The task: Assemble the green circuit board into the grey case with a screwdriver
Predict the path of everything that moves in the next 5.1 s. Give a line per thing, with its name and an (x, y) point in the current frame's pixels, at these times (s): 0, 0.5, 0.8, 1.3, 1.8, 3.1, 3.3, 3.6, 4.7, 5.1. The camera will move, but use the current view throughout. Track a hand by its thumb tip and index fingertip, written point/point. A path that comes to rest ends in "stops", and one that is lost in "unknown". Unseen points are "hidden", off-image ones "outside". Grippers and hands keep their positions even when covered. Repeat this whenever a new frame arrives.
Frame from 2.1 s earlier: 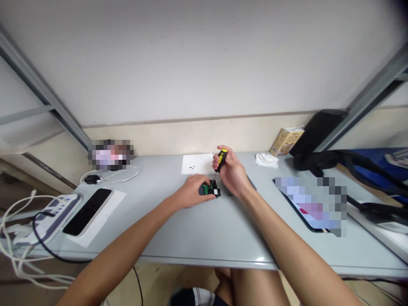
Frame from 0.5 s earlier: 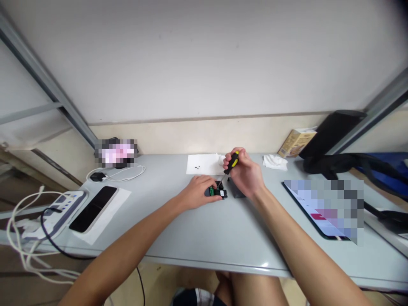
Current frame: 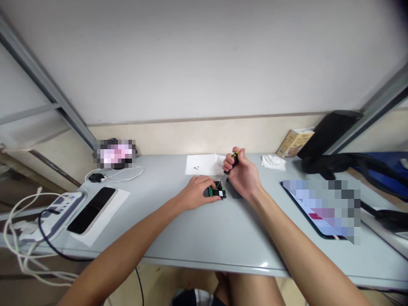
black and yellow screwdriver: (231, 164) (230, 164) (230, 164) (231, 163) (228, 163) (229, 164) (229, 164) (232, 163) (227, 163) (222, 167)
left hand: (220, 199)/(214, 193) (220, 199)/(214, 192) (220, 199)/(214, 192) (220, 199)/(214, 193) (220, 199)/(213, 192) (220, 199)/(216, 189) (220, 195)/(216, 189) (214, 190)/(216, 189) (214, 164)/(213, 166) (200, 172)/(203, 179)
right hand: (241, 146)/(236, 153) (242, 145)/(233, 153) (237, 148)/(236, 155) (243, 144)/(232, 154) (235, 149)/(226, 152) (238, 148)/(230, 158) (238, 148)/(231, 158) (241, 146)/(234, 157) (230, 152)/(235, 154) (221, 158)/(226, 158)

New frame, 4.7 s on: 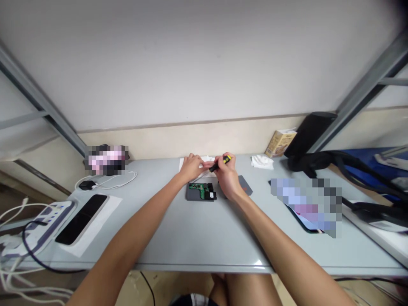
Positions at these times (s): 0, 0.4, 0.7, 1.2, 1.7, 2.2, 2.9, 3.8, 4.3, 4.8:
black and yellow screwdriver: (217, 166) (212, 169) (212, 168) (207, 170) stops
left hand: (206, 167)/(205, 168) (193, 175)/(196, 182) (193, 180)/(195, 186) (192, 180)/(191, 188) stops
right hand: (219, 155)/(225, 156) (211, 160)/(216, 161) (210, 161)/(216, 161) (205, 163)/(211, 162) stops

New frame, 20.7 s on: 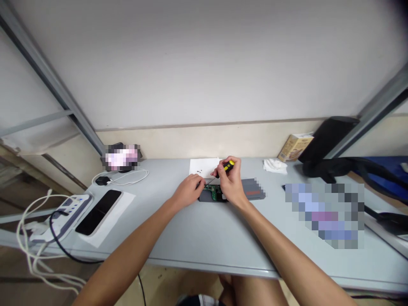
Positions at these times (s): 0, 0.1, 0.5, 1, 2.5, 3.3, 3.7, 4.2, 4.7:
right hand: (219, 165)/(225, 163) (220, 164)/(225, 163) (219, 165)/(225, 163) (218, 164)/(224, 162) (214, 159)/(217, 156) (215, 159)/(218, 157) (215, 160)/(217, 157) (214, 162)/(216, 158) (223, 155)/(227, 153)

